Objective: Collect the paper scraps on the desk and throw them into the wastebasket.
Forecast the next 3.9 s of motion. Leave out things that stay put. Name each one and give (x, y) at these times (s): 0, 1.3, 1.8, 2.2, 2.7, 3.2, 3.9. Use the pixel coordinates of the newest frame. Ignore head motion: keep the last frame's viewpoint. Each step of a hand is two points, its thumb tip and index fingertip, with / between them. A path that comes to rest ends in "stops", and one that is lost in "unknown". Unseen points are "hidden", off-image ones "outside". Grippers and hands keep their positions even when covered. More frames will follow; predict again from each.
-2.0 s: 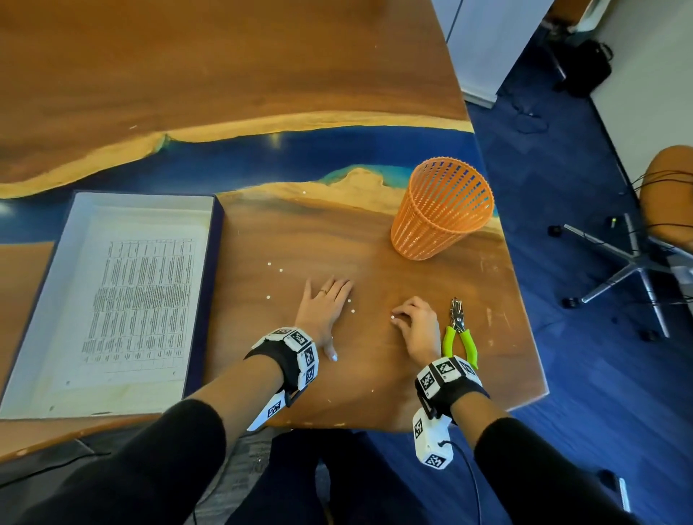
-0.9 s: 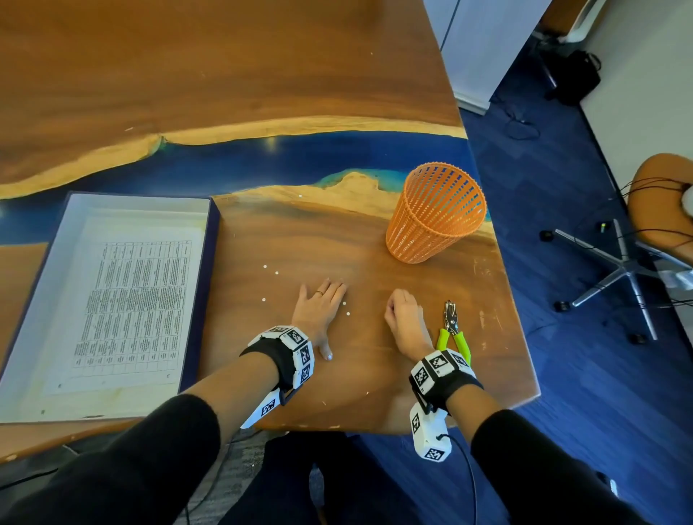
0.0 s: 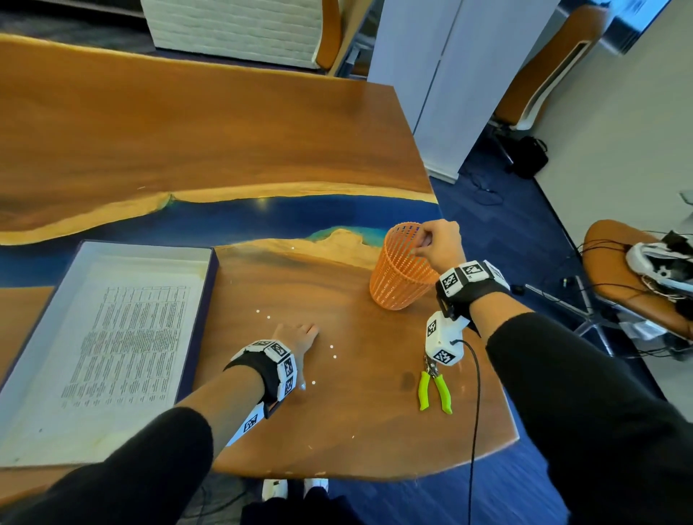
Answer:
small white paper scrap: (335, 356) (335, 356) (335, 355) (338, 351) (343, 297) hidden hidden
left hand: (305, 386)/(319, 322) (299, 412)/(308, 339) (298, 412)/(307, 337) (299, 412)/(307, 338) (293, 413)/(307, 339) (288, 417)/(306, 342) (294, 409)/(296, 341)
right hand: (414, 253)/(420, 251) (335, 359)/(335, 357) (340, 353)/(339, 355) (340, 354)/(338, 355) (345, 301)/(343, 300) (415, 254)/(416, 253) (342, 318)/(343, 318)

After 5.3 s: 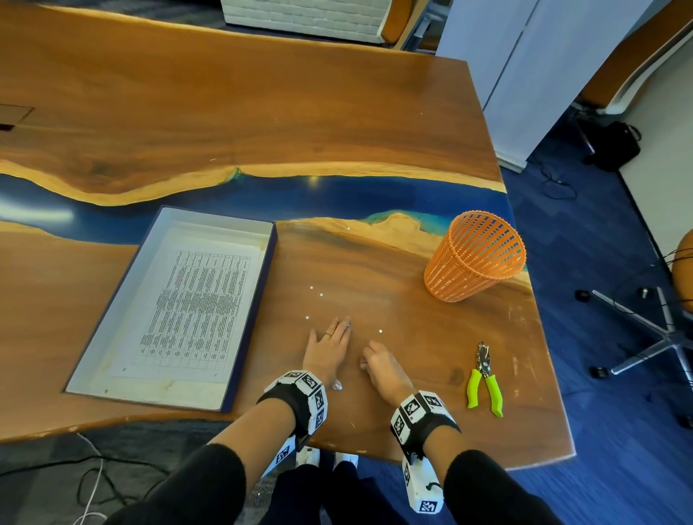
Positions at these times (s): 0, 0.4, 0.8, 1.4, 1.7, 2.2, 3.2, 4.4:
small white paper scrap: (363, 363) (378, 338) (440, 236) hidden hidden hidden hidden hidden
left hand: (338, 388)/(346, 322) (339, 386)/(347, 321) (337, 381)/(350, 319) (337, 380)/(348, 319) (332, 382)/(327, 314) (329, 383)/(330, 311) (329, 386)/(331, 311) (328, 365)/(337, 310)
right hand: (364, 362)/(365, 363) (379, 341)/(379, 341) (444, 243)/(439, 243) (482, 232)/(474, 233) (421, 261)/(423, 264) (382, 331)/(381, 326) (385, 328)/(383, 331) (482, 242)/(474, 243)

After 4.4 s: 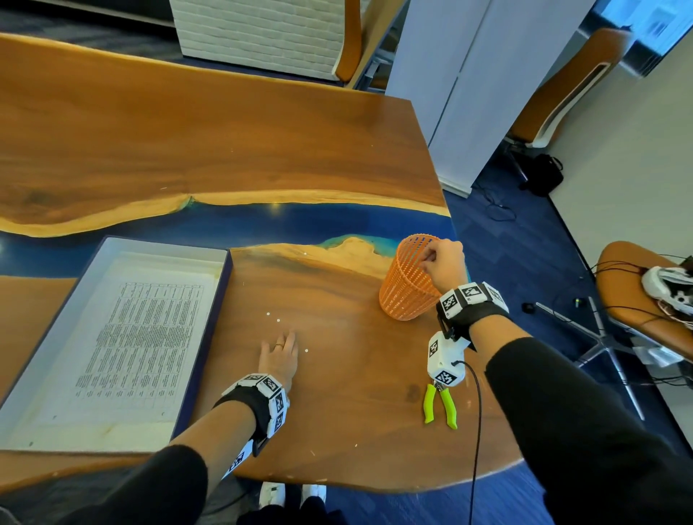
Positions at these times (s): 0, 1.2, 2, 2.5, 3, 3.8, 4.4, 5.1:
small white paper scrap: (305, 350) (305, 348) (320, 335) (390, 252) hidden hidden hidden hidden
left hand: (286, 392)/(295, 335) (283, 402)/(291, 334) (286, 400)/(297, 334) (299, 397)/(317, 338) (302, 402)/(318, 340) (256, 393)/(238, 329) stops
right hand: (427, 263)/(420, 264) (307, 346)/(310, 349) (321, 337)/(319, 337) (392, 255)/(390, 257) (430, 262)/(425, 261) (288, 325)/(284, 326) (264, 344)/(266, 345) (279, 345)/(269, 339)

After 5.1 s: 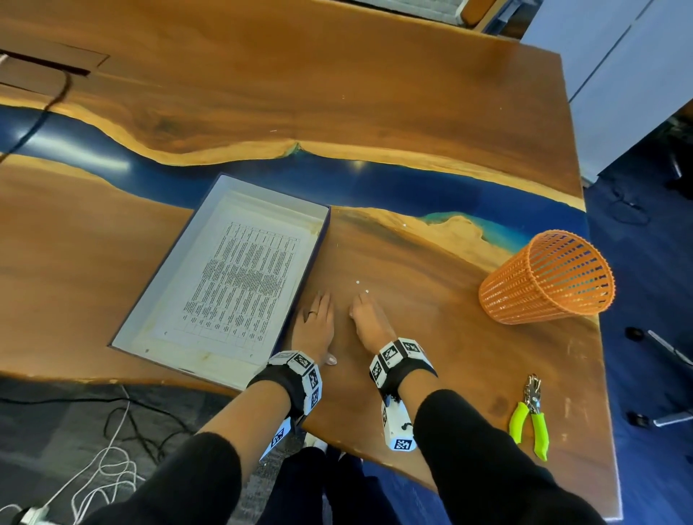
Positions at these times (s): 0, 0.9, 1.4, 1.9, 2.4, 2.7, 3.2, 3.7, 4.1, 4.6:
small white paper scrap: (352, 313) (353, 317) (354, 317) (355, 317) (358, 314) (399, 294) (548, 255) hidden hidden hidden
left hand: (333, 361)/(329, 292) (331, 362)/(328, 293) (331, 363)/(329, 294) (331, 364)/(328, 295) (333, 364)/(329, 294) (347, 360)/(350, 292) (391, 387)/(411, 322) (385, 386)/(409, 322) (385, 373)/(403, 315) (344, 327)/(337, 275)
right hand: (364, 317)/(354, 308) (355, 315)/(357, 318) (369, 321)/(360, 308) (355, 317)/(358, 320) (359, 312)/(362, 312) (398, 300)/(401, 298) (554, 262)/(553, 264) (589, 257)/(575, 255) (562, 240)/(562, 244) (397, 276)/(394, 277)

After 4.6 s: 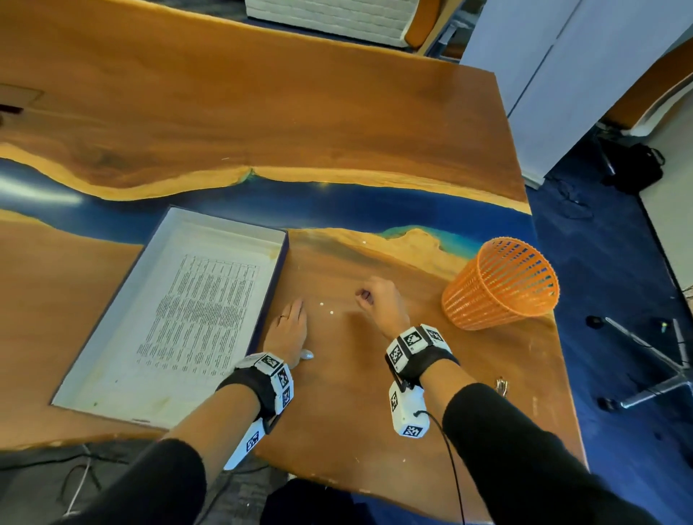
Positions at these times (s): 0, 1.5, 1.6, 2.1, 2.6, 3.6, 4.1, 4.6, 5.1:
small white paper scrap: (331, 312) (353, 305) (364, 309) (374, 317) (373, 317) (377, 313) (504, 243) (539, 278) hidden
small white paper scrap: (321, 303) (321, 303) (321, 303) (321, 303) (324, 298) (322, 286) (481, 211) (516, 259) hidden
left hand: (313, 352)/(302, 299) (319, 341)/(304, 298) (319, 318)/(310, 294) (322, 304)/(321, 300) (318, 302)/(321, 303) (314, 287)/(319, 292) (476, 211)/(470, 220) (511, 264)/(511, 266) (511, 266)/(528, 248)
right hand: (361, 295)/(358, 296) (352, 307)/(353, 309) (362, 311)/(365, 312) (372, 319)/(371, 319) (374, 319)/(372, 320) (376, 315)/(375, 315) (501, 243)/(504, 248) (537, 278)/(533, 282) (531, 275)/(536, 278)

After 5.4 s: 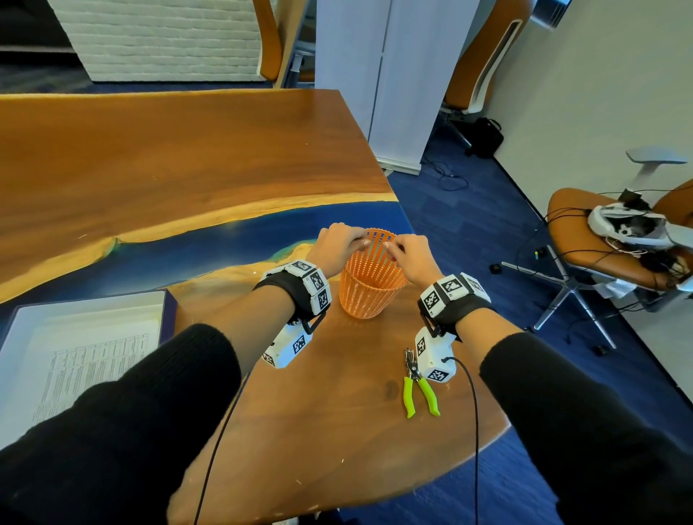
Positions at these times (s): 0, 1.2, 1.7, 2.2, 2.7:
left hand: (368, 241)/(362, 250) (238, 366)/(221, 307) (240, 366)/(221, 308) (239, 365)/(221, 308) (238, 367)/(228, 320)
right hand: (385, 243)/(389, 257) (263, 280)/(260, 278) (256, 269)/(255, 270) (260, 269)/(260, 269) (267, 266)/(263, 269)

